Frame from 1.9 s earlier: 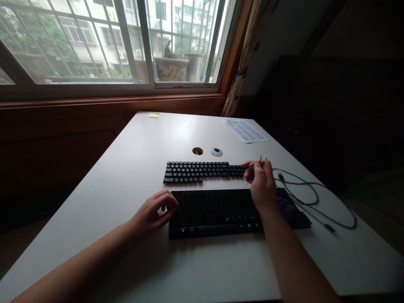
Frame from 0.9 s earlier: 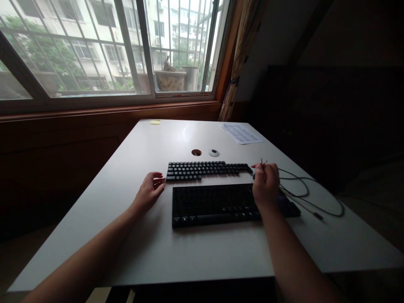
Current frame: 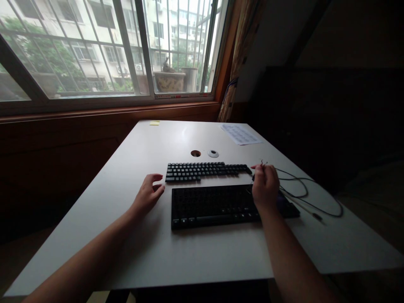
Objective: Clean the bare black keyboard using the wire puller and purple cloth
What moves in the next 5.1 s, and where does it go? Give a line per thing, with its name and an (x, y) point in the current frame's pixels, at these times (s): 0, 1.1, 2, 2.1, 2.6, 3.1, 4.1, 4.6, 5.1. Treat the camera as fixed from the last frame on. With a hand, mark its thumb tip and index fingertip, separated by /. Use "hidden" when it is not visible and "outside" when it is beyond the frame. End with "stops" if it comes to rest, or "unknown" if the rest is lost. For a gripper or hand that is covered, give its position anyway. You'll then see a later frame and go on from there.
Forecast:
wire keycap puller with black handle: (256, 177) (260, 177) (268, 179) (266, 179) (236, 186) (225, 196) (234, 199) (236, 200) (238, 197)
left hand: (164, 185)/(163, 178) (170, 193)/(172, 191) (173, 192)/(174, 192) (172, 191)/(173, 192) (173, 192)/(174, 192) (172, 192)/(174, 192) (173, 189)/(175, 190) (208, 210)/(209, 214) (207, 210)/(211, 211)
right hand: (260, 168)/(253, 170) (270, 169)/(260, 170) (283, 170)/(271, 169) (280, 169)/(269, 169) (231, 178)/(237, 188) (219, 188)/(229, 198) (230, 191)/(230, 202) (230, 190)/(230, 201) (232, 187)/(231, 199)

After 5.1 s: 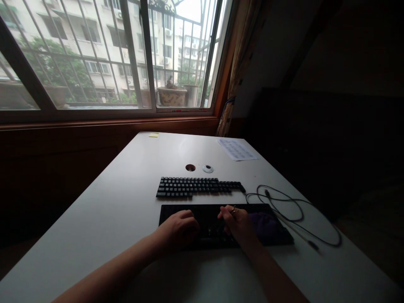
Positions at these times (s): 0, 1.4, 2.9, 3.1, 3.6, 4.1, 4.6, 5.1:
wire keycap puller with black handle: (227, 220) (212, 217) (208, 214) (207, 214) (209, 220) (212, 223) (213, 224) (214, 226)
left hand: (195, 231)/(198, 233) (193, 225)/(194, 219) (191, 219)/(189, 213) (191, 218)/(189, 212) (191, 218)/(188, 218) (191, 219)/(192, 216) (189, 219)/(188, 218) (188, 217)/(187, 216)
right hand: (221, 208)/(220, 220) (217, 208)/(210, 211) (197, 216)/(194, 209) (196, 215)/(193, 209) (197, 223)/(193, 217) stops

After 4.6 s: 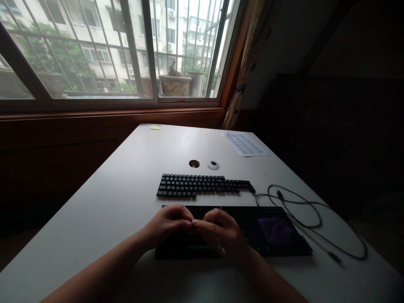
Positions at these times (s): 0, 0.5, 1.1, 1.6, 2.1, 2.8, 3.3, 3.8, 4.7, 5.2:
wire keycap puller with black handle: (221, 234) (221, 236) (223, 235) (222, 234) (222, 234) (215, 202) (212, 201) (212, 205) (209, 207) (209, 206)
black keycap: (193, 226) (194, 224) (195, 225) (196, 224) (196, 224) (203, 198) (200, 197) (199, 197) stops
left hand: (192, 226)/(191, 223) (192, 223)/(190, 221) (192, 225)/(190, 221) (193, 225)/(191, 223) (194, 221)/(194, 219) (196, 226)/(196, 231) stops
right hand: (203, 229)/(194, 222) (203, 229)/(197, 223) (203, 228)/(200, 226) (203, 228)/(199, 222) (203, 228)/(199, 222) (207, 200)/(204, 197) (204, 198)/(200, 196) (207, 201)/(200, 198) (210, 201)/(198, 194) (210, 201)/(198, 194)

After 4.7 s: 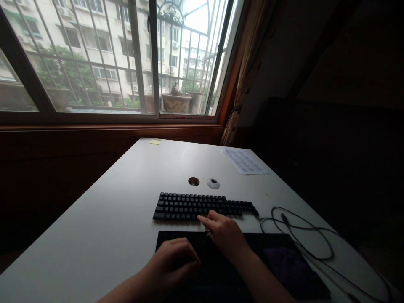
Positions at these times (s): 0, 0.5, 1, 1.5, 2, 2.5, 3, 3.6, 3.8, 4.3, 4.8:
wire keycap puller with black handle: (210, 233) (210, 233) (210, 233) (210, 233) (210, 233) (210, 233) (210, 232) (248, 225) (264, 255) (253, 277) (251, 270)
left hand: (195, 265)/(196, 268) (196, 265)/(197, 270) (197, 266)/(197, 271) (197, 266)/(198, 271) (197, 267)/(198, 272) (197, 266)/(198, 272) (197, 267)/(198, 272) (196, 273)/(200, 278) (197, 280)/(202, 285) (198, 301)/(204, 292) (199, 300)/(204, 293)
right hand: (211, 226)/(198, 218) (211, 226)/(198, 218) (211, 227)/(198, 218) (210, 227)/(198, 218) (211, 227)/(198, 217) (211, 227)/(199, 217) (211, 226)/(198, 216) (247, 212)/(239, 218) (270, 233)/(263, 244) (250, 263)/(245, 270) (248, 255)/(245, 263)

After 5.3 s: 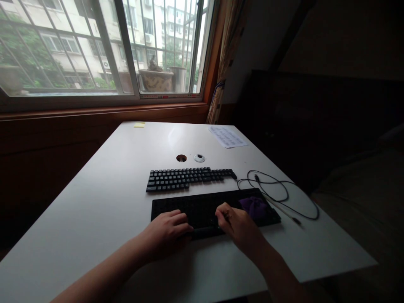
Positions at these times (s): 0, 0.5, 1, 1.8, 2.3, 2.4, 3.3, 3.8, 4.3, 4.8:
wire keycap puller with black handle: (222, 221) (225, 212) (210, 202) (204, 206) (216, 205) (225, 205) (201, 212) (202, 215) (200, 218) (204, 190)
black keycap: hidden (214, 221) (191, 213) (183, 213) (181, 208) (182, 208) (184, 211) (183, 212) (182, 212) (194, 191)
left hand: (189, 236)/(192, 234) (189, 235)/(192, 233) (184, 219)/(189, 212) (184, 219)/(185, 215) (182, 213)/(181, 207) (183, 213)/(181, 207) (184, 216)/(181, 212) (181, 209)/(181, 212) stops
right hand: (219, 213)/(219, 219) (226, 202)/(225, 208) (215, 191)/(212, 197) (210, 193)/(206, 199) (225, 191)/(220, 201) (224, 194)/(219, 203) (189, 216)/(185, 209) (188, 218)/(184, 210) (188, 217)/(183, 211) (197, 192)/(195, 189)

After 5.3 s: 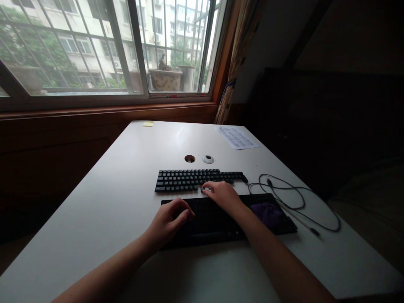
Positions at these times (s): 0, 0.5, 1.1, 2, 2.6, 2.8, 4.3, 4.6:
wire keycap puller with black handle: (213, 190) (212, 190) (212, 194) (212, 195) stops

